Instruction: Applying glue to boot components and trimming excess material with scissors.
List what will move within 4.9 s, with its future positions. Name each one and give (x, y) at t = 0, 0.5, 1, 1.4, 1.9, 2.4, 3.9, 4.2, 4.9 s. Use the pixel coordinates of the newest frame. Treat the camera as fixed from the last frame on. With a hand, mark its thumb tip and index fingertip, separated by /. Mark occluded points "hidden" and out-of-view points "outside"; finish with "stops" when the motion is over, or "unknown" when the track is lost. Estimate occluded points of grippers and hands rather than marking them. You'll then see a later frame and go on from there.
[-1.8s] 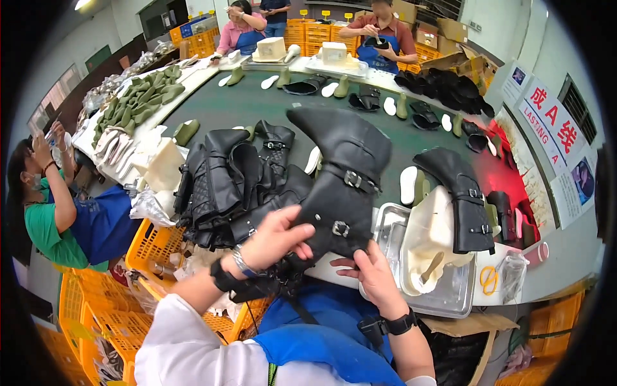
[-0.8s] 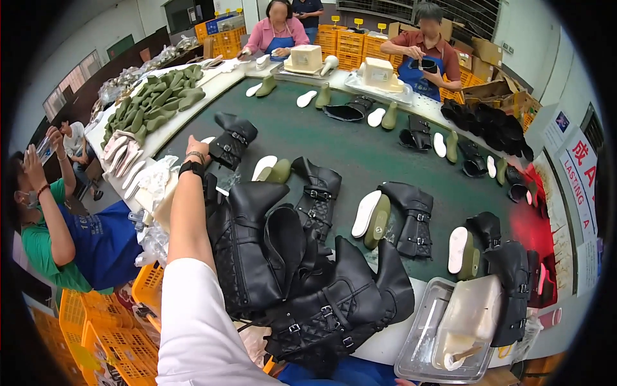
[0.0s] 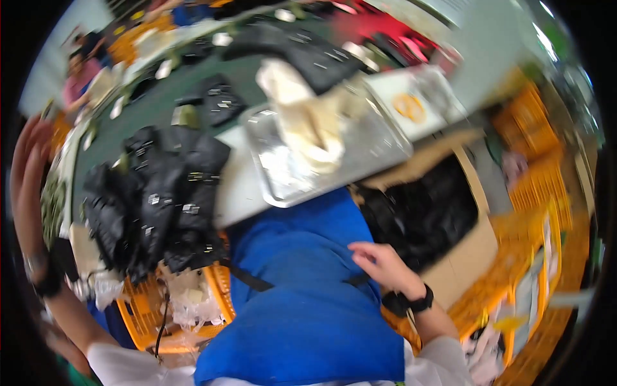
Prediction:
yellow-handled scissors: (406, 103) (406, 103) (406, 103) (406, 103) (406, 103) (406, 103) (406, 103) (406, 103) (421, 113)
left hand: (40, 150)/(46, 124) (353, 234)/(360, 225) (327, 221)/(330, 220) (328, 217)/(332, 218) (308, 215)/(310, 214) (311, 215)/(312, 214) (307, 214)/(309, 213) (309, 216)/(311, 216) (318, 217)/(321, 222)
right hand: (357, 260)/(354, 249) (385, 285)/(390, 282) (391, 263)/(390, 264) (394, 273)/(391, 276) (378, 279)/(378, 281) (378, 284)/(379, 285) (377, 278)/(378, 279) (379, 285)/(383, 284) (421, 111)/(424, 100)

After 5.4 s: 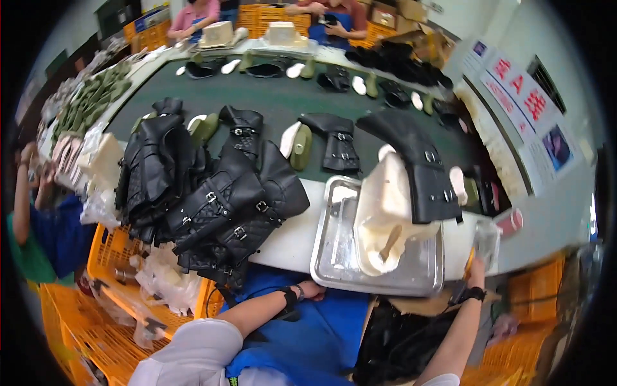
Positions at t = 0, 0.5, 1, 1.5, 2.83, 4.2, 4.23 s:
yellow-handled scissors: (471, 255) (419, 359) (377, 343) (428, 382) (438, 359) outside outside
black buckled boot upper: hidden hidden hidden (408, 348) (374, 373) (367, 333) (367, 333)
left hand: (325, 287)/(323, 294) (319, 280)/(322, 280) (316, 282)/(319, 281) (363, 348)/(384, 334) (389, 372)/(405, 357) (374, 334)/(378, 313) (374, 334)/(379, 313)
right hand: (472, 255)/(473, 252) (412, 365)/(427, 355) (376, 346)/(380, 340) (411, 379)/(429, 378) (414, 365)/(437, 347) outside/(387, 379) outside/(387, 380)

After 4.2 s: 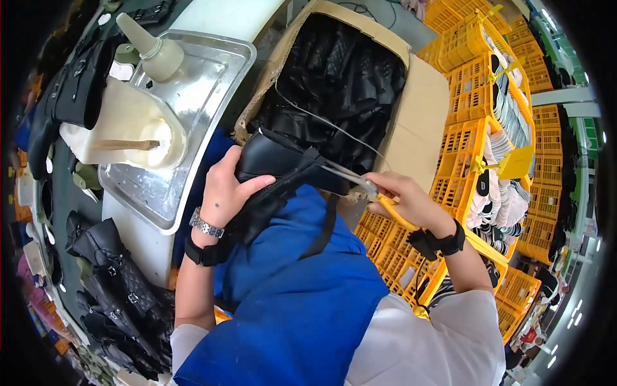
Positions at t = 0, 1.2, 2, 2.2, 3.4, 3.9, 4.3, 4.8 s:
yellow-handled scissors: (374, 193) (360, 196) (357, 194) (360, 197) (348, 147) (395, 124) (404, 134) (374, 166)
black buckled boot upper: (275, 181) (275, 187) (277, 187) (277, 180) (275, 150) (241, 152) stops
black buckled boot upper: hidden hidden hidden hidden (343, 170) (357, 154) (346, 150) (333, 148)
right hand: (372, 211)/(365, 178) (355, 215)/(345, 184) (354, 215)/(343, 184) (356, 217)/(342, 185) (353, 152)/(353, 141) (398, 129)/(392, 115) (401, 147)/(391, 131) (365, 161)/(352, 160)

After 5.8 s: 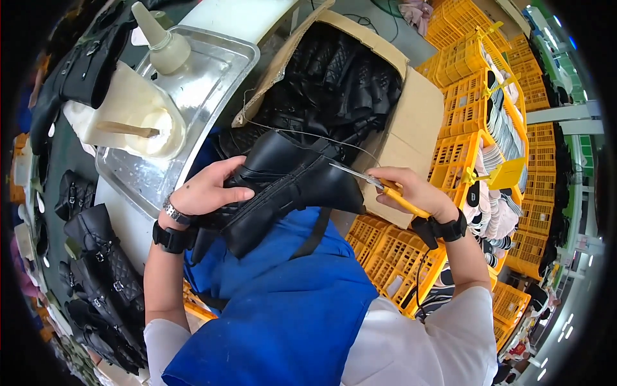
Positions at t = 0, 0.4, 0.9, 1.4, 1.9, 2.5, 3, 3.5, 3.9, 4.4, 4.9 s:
yellow-handled scissors: (379, 185) (377, 187) (371, 192) (367, 193) (368, 197) (366, 197) (367, 191) (415, 141) (386, 120) (387, 139) (370, 144)
black buckled boot upper: (284, 186) (283, 187) (283, 190) (286, 196) (286, 193) (286, 194) (286, 194) (271, 179) (271, 146) (269, 138) (269, 138)
left hand: (253, 196)/(260, 167) (252, 198)/(259, 169) (255, 197)/(263, 169) (262, 201)/(267, 174) (262, 199)/(268, 174) (260, 199)/(266, 175) (261, 199)/(268, 176) (250, 181)/(248, 156) (250, 145)/(240, 119) (309, 188)/(315, 182) (355, 202)/(347, 166)
right hand: (380, 200)/(367, 174) (377, 204)/(364, 178) (366, 210)/(354, 187) (365, 212)/(351, 183) (362, 213)/(348, 182) (363, 212)/(348, 183) (362, 210)/(350, 183) (400, 142)/(401, 132) (379, 126)/(383, 112) (374, 149)/(379, 137) (363, 145)/(358, 134)

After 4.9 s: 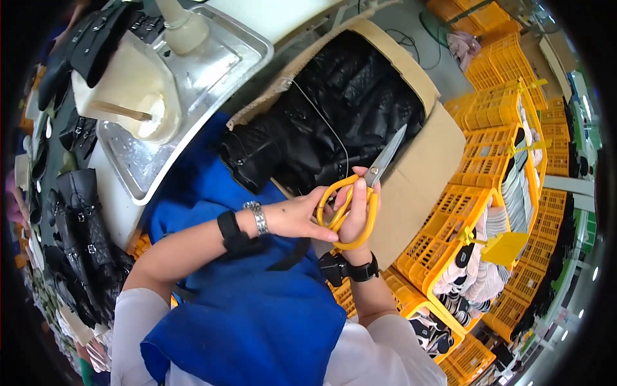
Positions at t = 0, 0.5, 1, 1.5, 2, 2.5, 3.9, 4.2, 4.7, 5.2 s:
yellow-handled scissors: (364, 183) (328, 173) (290, 145) (285, 158) (248, 164) (294, 151) (437, 138) (451, 153) (360, 158) (350, 174)
black buckled boot upper: hidden hidden (349, 164) (425, 176) (270, 211) (252, 222) (261, 215) (263, 184) (273, 220) (252, 204)
left hand: (331, 238)/(337, 196) (282, 228)/(304, 189) (265, 215)/(282, 188) (268, 225)/(280, 189) (251, 232)/(258, 176) (272, 204)/(257, 162) (274, 212)/(274, 160) (254, 155)/(270, 140) (274, 199)/(284, 167) (298, 235)/(305, 221)
right hand: (356, 182)/(355, 168) (360, 170)/(355, 154) (357, 192)/(351, 181) (422, 196)/(431, 183) (277, 242)/(276, 222) (323, 208)/(319, 189) (421, 129)/(436, 98) (431, 146)/(443, 136) (331, 173)/(351, 150) (331, 186)/(348, 165)

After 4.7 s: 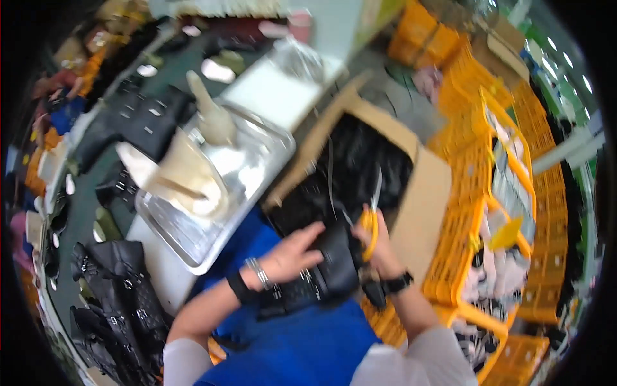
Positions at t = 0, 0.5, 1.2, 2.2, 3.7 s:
yellow-handled scissors: (372, 212) (366, 228) (369, 249) (362, 267) (363, 263)
black buckled boot upper: (318, 272) (294, 266) (296, 259) (301, 255) (305, 257)
left hand: (317, 254)/(321, 229) (338, 282)/(342, 270) (294, 249)/(297, 228) (297, 254)/(298, 230) (300, 255)/(305, 230)
right hand: (354, 228)/(364, 209) (353, 241)/(363, 222) (358, 263)/(363, 243) (361, 280)/(355, 259) (361, 275)/(355, 256)

